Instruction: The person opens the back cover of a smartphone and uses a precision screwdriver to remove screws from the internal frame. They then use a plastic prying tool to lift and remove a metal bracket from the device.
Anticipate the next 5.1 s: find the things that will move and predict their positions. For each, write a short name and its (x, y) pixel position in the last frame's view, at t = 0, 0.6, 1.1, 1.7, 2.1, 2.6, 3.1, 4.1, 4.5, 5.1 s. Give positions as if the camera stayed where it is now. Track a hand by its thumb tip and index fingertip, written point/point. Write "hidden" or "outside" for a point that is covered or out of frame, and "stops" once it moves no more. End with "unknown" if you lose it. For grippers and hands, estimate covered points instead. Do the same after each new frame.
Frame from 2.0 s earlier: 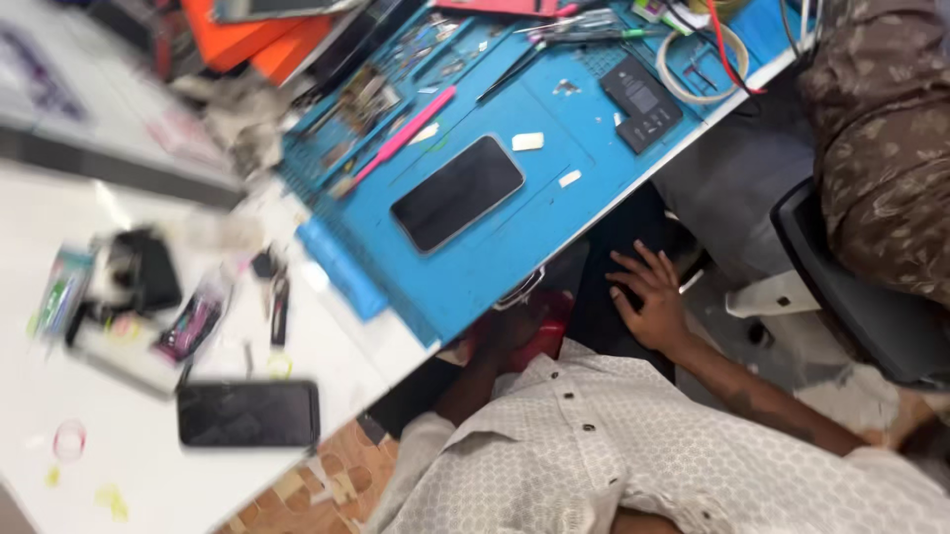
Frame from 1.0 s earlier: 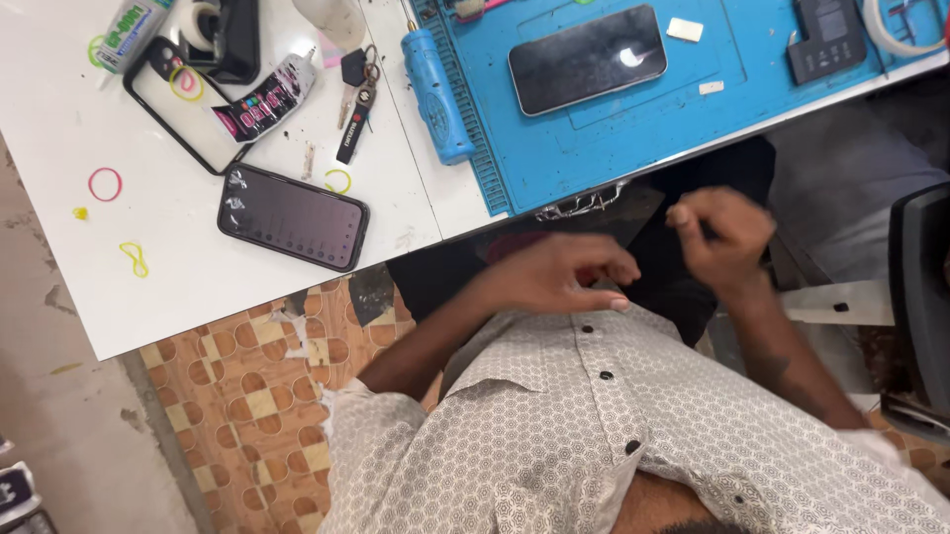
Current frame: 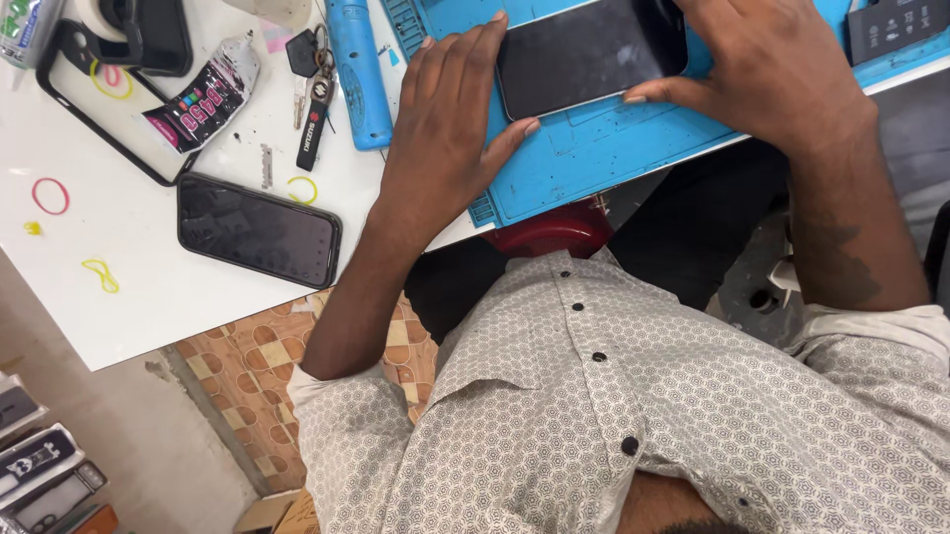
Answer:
smartphone with hinged-open black screen: (591, 56) (596, 79) (600, 75) (615, 70) (618, 68) (615, 68) (617, 69) (593, 72) (600, 78) (588, 61)
left hand: (538, 131)/(496, 18) (534, 155)/(520, 72) (538, 115)/(548, 55) (595, 116)/(593, 30) (595, 109)/(596, 31) (597, 107)/(595, 27) (595, 105)/(598, 25) (554, 125)/(530, 31) (523, 91)/(528, 47) (522, 65)/(524, 30)
right hand: (639, 112)/outside (680, 106)/(696, 27) (663, 111)/(693, 59) (661, 99)/(692, 63) (664, 96)/(691, 66) (653, 95)/(682, 67) (665, 93)/(698, 64) (700, 55)/(694, 38) (711, 40)/(722, 14) unknown

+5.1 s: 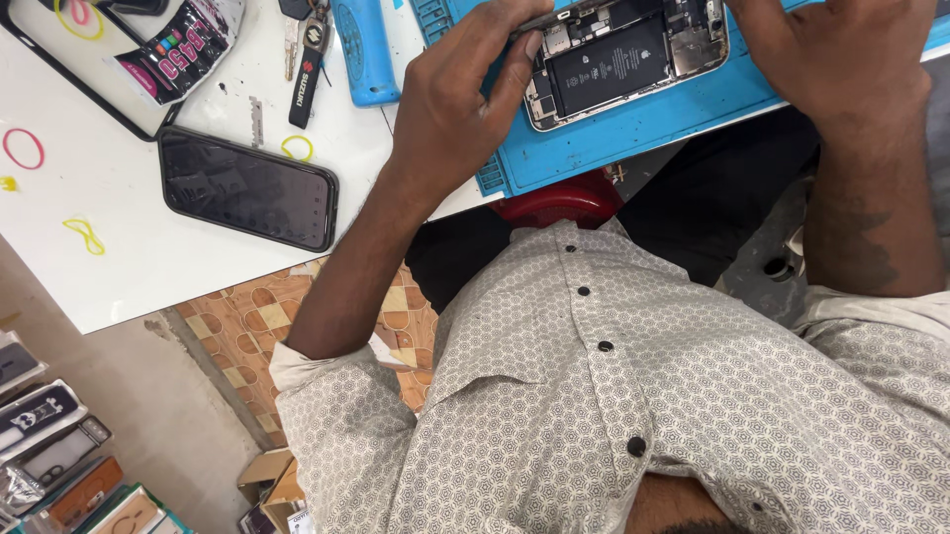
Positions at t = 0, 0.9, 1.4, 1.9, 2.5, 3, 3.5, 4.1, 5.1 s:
smartphone with hinged-open black screen: (623, 62) (621, 49) (604, 52) (593, 57) (623, 45) (624, 46) (612, 56) stops
small silver metal bracket: hidden hidden (790, 1) (790, 1) (790, 1) (780, 13) (772, 3) (686, 45) (704, 41)

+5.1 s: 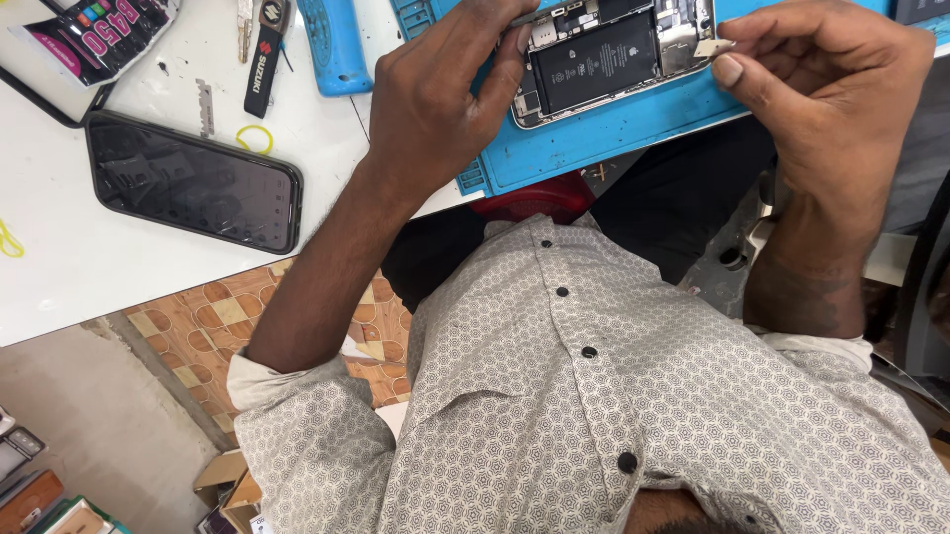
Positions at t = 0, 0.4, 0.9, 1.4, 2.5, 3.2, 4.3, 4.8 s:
smartphone with hinged-open black screen: (610, 59) (611, 59) (611, 59) (607, 60) (590, 62) (592, 62) (586, 59) (573, 63)
small silver metal bracket: (712, 47) (756, 25) (768, 29) (671, 29) (619, 65) (626, 58) (576, 26) (564, 25)
right hand: (740, 63)/(741, 39) (783, 58)/(787, 51) (788, 48)/(797, 47) (707, 50)/(706, 25) (644, 79)/(657, 54) (641, 57)/(656, 34) (630, 71)/(617, 45) (603, 78)/(584, 34)

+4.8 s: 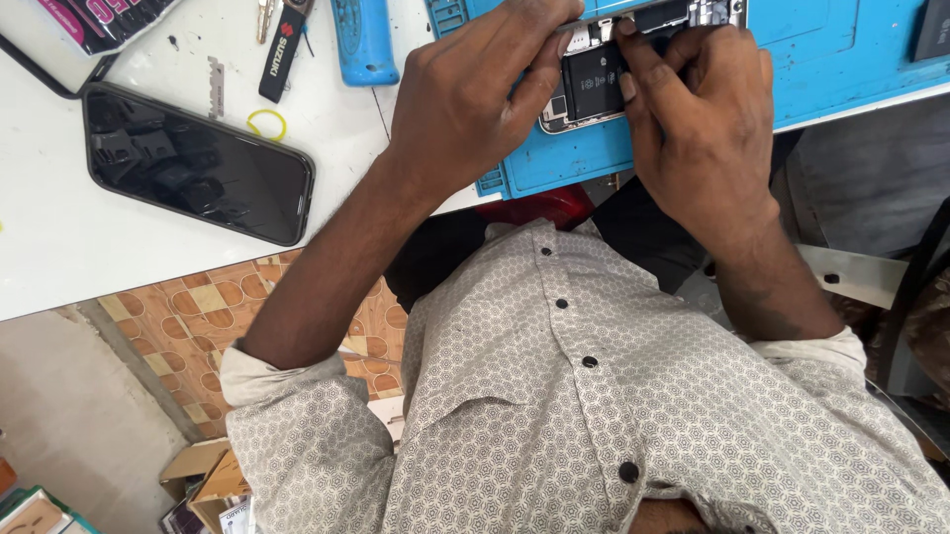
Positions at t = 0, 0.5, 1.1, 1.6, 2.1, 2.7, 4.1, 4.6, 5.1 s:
smartphone with hinged-open black screen: (612, 68) (607, 68) (605, 70) (608, 68) (609, 68) (612, 65) (676, 38) stops
small silver metal bracket: (610, 28) (605, 29) (606, 30) (608, 27) (607, 29) (609, 30) (631, 17) stops
left hand: (556, 45)/(573, 1) (555, 46)/outside (560, 47)/(569, 1) (562, 41)/outside (561, 39)/(572, 3) (566, 38)/(572, 4) (572, 16)/outside stops
right hand: (638, 86)/(626, 40) (622, 94)/(626, 37) (619, 95)/(626, 35) (616, 95)/(631, 34) (607, 96)/(628, 33) (621, 74)/(628, 30) unknown

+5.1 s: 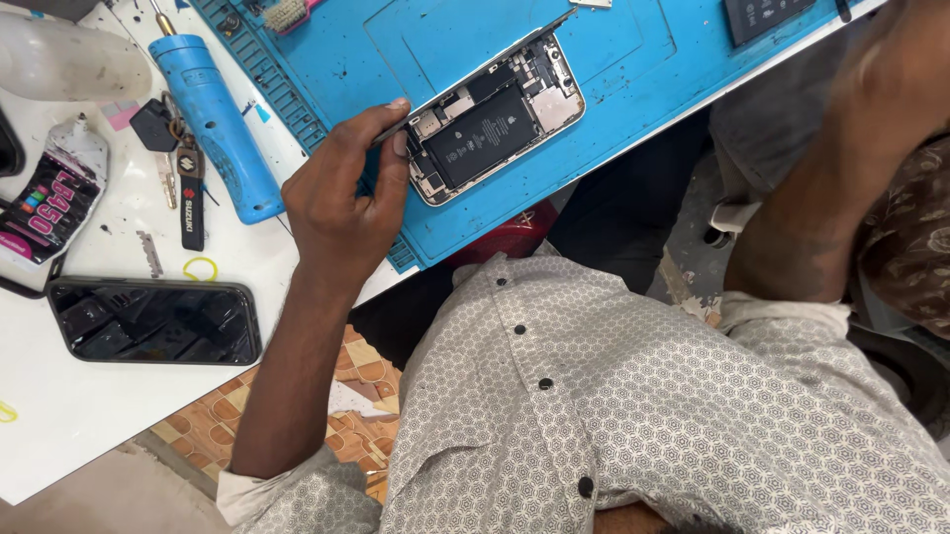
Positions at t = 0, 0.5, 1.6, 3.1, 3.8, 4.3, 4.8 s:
precision screwdriver with green collar: hidden (796, 50) (778, 68) (652, 138) (658, 122) (683, 96) (673, 100)
right hand: outside (712, 75)/(895, 16) (718, 83)/(783, 51) (648, 142)/(665, 133) (651, 126)/(668, 121) (674, 102)/(680, 106) (662, 109)/(682, 98)

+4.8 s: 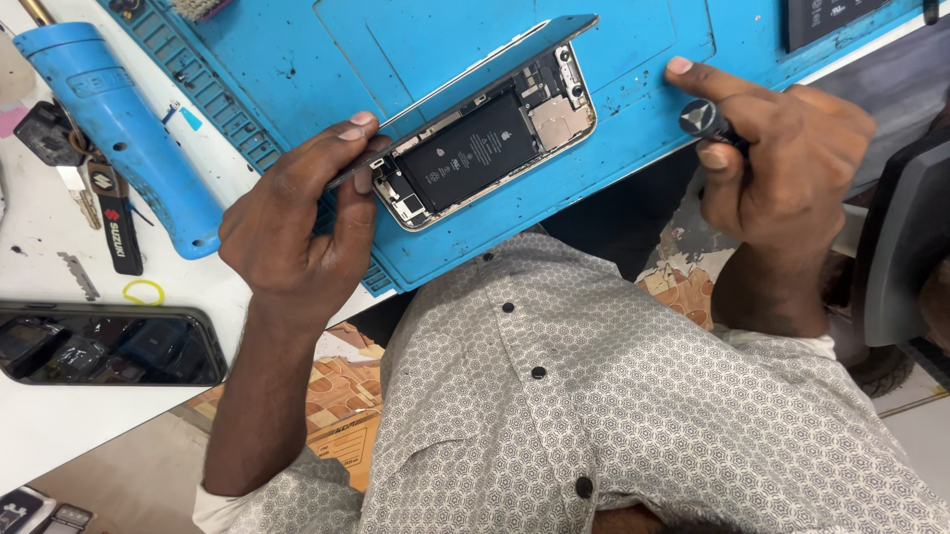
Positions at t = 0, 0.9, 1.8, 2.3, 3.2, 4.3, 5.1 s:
smartphone with hinged-open black screen: (482, 136) (483, 134) (483, 140) (483, 137) (477, 151) (479, 154) (472, 162)
precision screwdriver with green collar: (710, 123) (852, 112) (817, 60) (815, 53) (778, 45) (764, 32) (789, 27)
left hand: (356, 153)/(349, 131) (359, 148)/(350, 127) (360, 155)/(350, 136) (360, 154)/(351, 135) (367, 158)/(352, 139) (375, 158)/(355, 142) (365, 162)/(347, 154)
right hand: (695, 141)/(721, 116) (823, 85)/(821, 45) (745, 46)/(779, 31) (762, 41)/(785, 24) (807, 29)/(813, 68) (742, 45)/outside (761, 33)/(805, 63)

